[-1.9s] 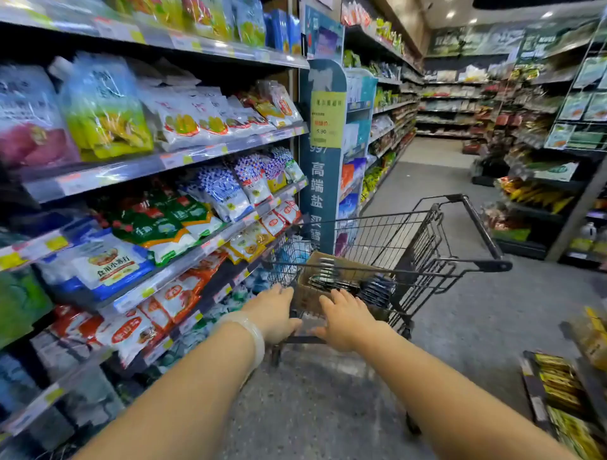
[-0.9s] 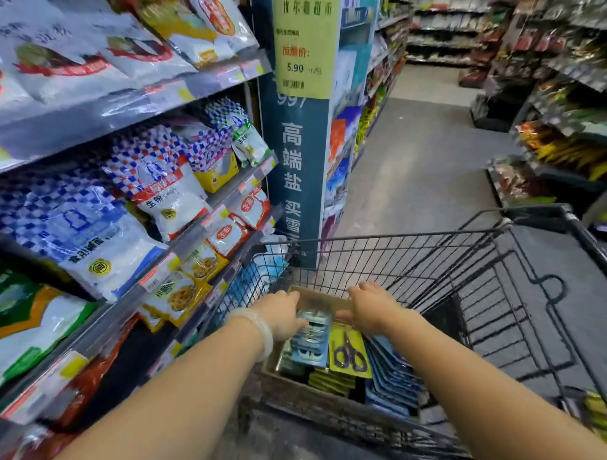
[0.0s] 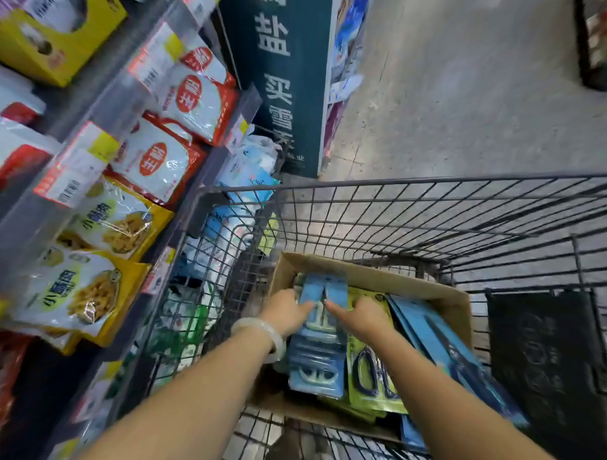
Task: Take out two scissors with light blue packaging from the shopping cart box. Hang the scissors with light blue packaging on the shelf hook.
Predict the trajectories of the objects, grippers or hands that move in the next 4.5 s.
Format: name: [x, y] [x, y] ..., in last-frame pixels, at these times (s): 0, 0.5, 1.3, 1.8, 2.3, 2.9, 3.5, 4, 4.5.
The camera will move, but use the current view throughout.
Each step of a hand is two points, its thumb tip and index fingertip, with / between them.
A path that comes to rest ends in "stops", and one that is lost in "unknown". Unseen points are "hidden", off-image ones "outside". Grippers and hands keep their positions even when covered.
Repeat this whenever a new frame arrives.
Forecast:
scissors in light blue pack: [321, 311] [303, 309] [272, 299] [268, 295] outside hidden hidden hidden hidden
scissors in light blue pack: hidden hidden [319, 315] [335, 322] outside hidden hidden hidden hidden
left hand: [313, 298]/[298, 298] [302, 319]/[300, 321] [269, 313]/[266, 307] [264, 318]/[262, 305] outside unknown
right hand: [325, 301]/[344, 319] [302, 323]/[330, 318] [318, 327]/[333, 334] [340, 341]/[335, 324] outside unknown

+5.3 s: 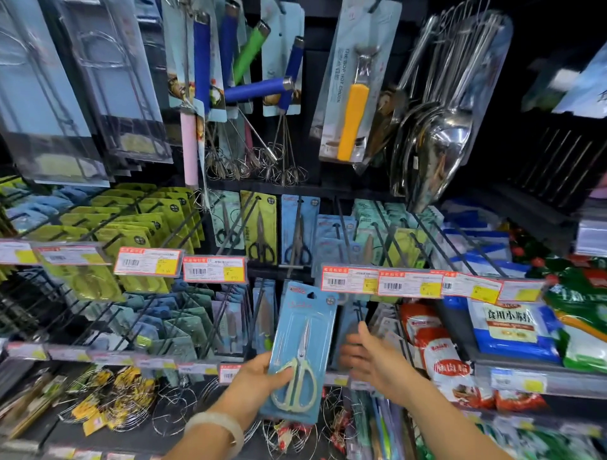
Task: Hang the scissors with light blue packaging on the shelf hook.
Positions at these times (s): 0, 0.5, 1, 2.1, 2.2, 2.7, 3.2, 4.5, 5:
scissors in light blue pack: [301, 351] [333, 338] [340, 326] [335, 260] stops
left hand: [296, 375]/[296, 363] [326, 369]/[327, 357] [331, 349]/[331, 344] [359, 377]/[359, 329] [382, 393]/[391, 344] outside outside outside outside
right hand: [354, 326]/[343, 337] [345, 364]/[349, 358] [355, 339]/[353, 333] [385, 381]/[398, 352] [402, 404]/[421, 370] outside unknown

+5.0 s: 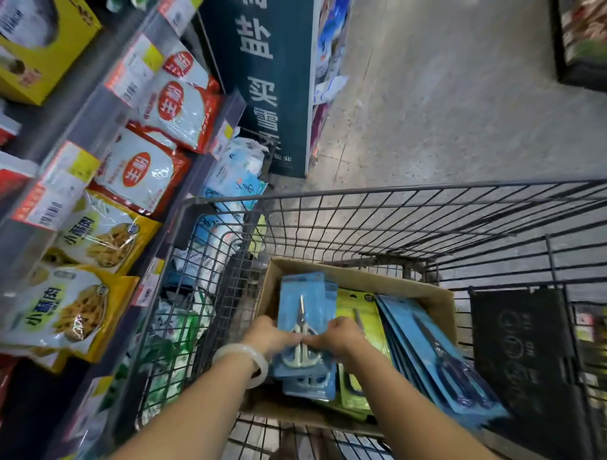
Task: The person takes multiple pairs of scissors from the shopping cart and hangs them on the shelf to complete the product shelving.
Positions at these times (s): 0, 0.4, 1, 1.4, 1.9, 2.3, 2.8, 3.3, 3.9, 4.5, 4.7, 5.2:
scissors in light blue pack: [302, 322] [269, 302] [250, 316] [233, 358] hidden hidden hidden hidden hidden hidden hidden hidden
scissors in light blue pack: hidden [312, 323] [318, 330] [314, 318] outside hidden hidden hidden hidden hidden hidden hidden
left hand: [302, 335]/[284, 329] [274, 328]/[271, 311] [258, 339]/[256, 323] [252, 380]/[244, 352] outside unknown
right hand: [296, 338]/[319, 335] [321, 308]/[332, 317] [318, 345]/[335, 358] [319, 348]/[325, 332] outside unknown

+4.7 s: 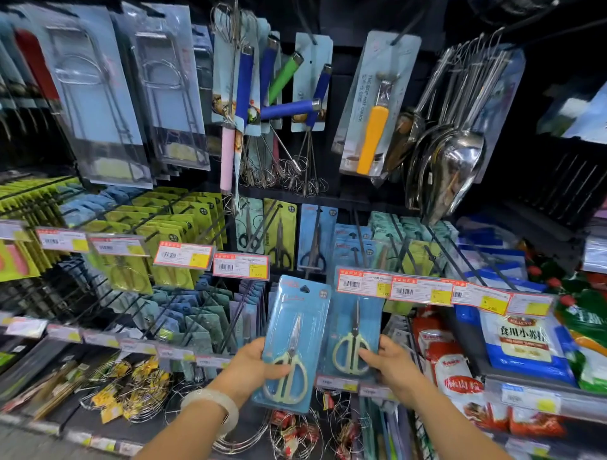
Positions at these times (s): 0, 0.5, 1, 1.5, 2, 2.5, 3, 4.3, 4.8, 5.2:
scissors in light blue pack: [294, 343] [301, 343] [313, 352] [352, 335] [353, 327] [353, 289] [350, 276] stops
scissors in light blue pack: [356, 322] [354, 322] [355, 265] hidden hidden hidden hidden hidden hidden hidden
left hand: [290, 373]/[291, 351] [298, 371]/[299, 351] [308, 380]/[310, 356] [343, 359]/[343, 348] [344, 342]/[342, 334] [334, 325]/[319, 316] [407, 401]/[405, 355] outside outside outside
right hand: [357, 354]/[355, 343] [356, 352]/[355, 343] [364, 335]/[364, 336] [359, 352]/[357, 337] [361, 334]/[362, 323] [364, 313]/[372, 317] [429, 418]/[440, 394] unknown

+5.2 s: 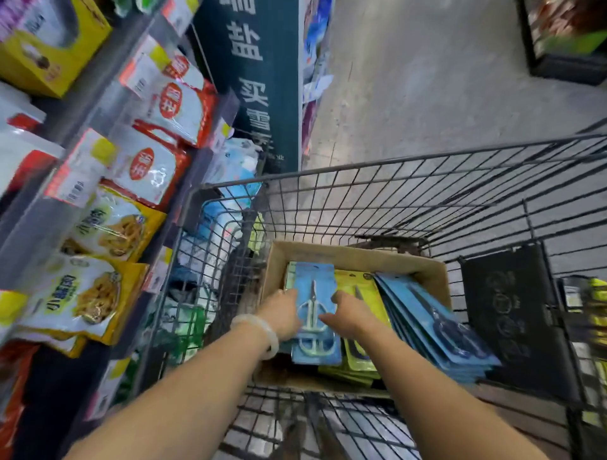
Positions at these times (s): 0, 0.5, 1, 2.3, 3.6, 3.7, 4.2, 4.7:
scissors in light blue pack: [314, 302] [312, 301] [289, 279] [231, 319] hidden hidden hidden hidden
left hand: [303, 319]/[297, 297] [308, 304]/[294, 290] [292, 300]/[292, 290] [251, 367]/[225, 337] unknown
right hand: [318, 313]/[334, 300] [310, 309]/[328, 310] [303, 289]/[314, 292] [336, 334]/[327, 318] unknown

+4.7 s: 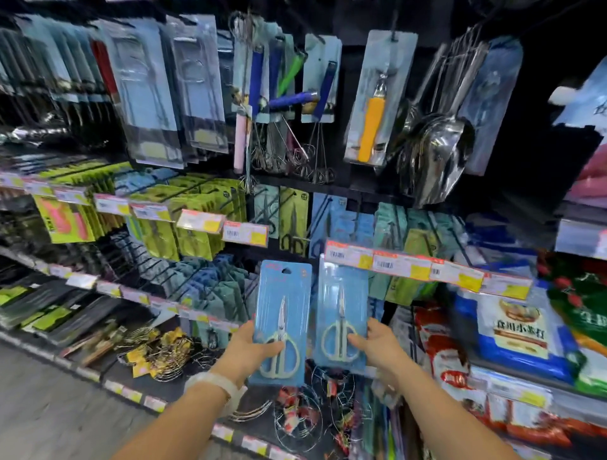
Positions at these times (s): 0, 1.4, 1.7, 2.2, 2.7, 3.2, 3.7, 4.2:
scissors in light blue pack: [282, 322] [291, 302] [292, 301] [295, 306] [336, 300] [339, 295] [344, 280] [345, 258]
scissors in light blue pack: [342, 311] [344, 291] [344, 294] [350, 242] hidden hidden hidden hidden
left hand: [285, 344]/[276, 326] [285, 323]/[285, 308] [289, 324]/[288, 307] [291, 328]/[292, 312] [325, 322]/[327, 316] [329, 311]/[328, 305] [327, 308]/[314, 291] [346, 350]/[355, 308]
right hand: [346, 336]/[351, 332] [344, 317]/[343, 311] [345, 317]/[343, 312] [336, 306]/[339, 310] [345, 324]/[353, 322] [350, 311]/[352, 311] [353, 304]/[359, 302] [365, 357]/[381, 333]

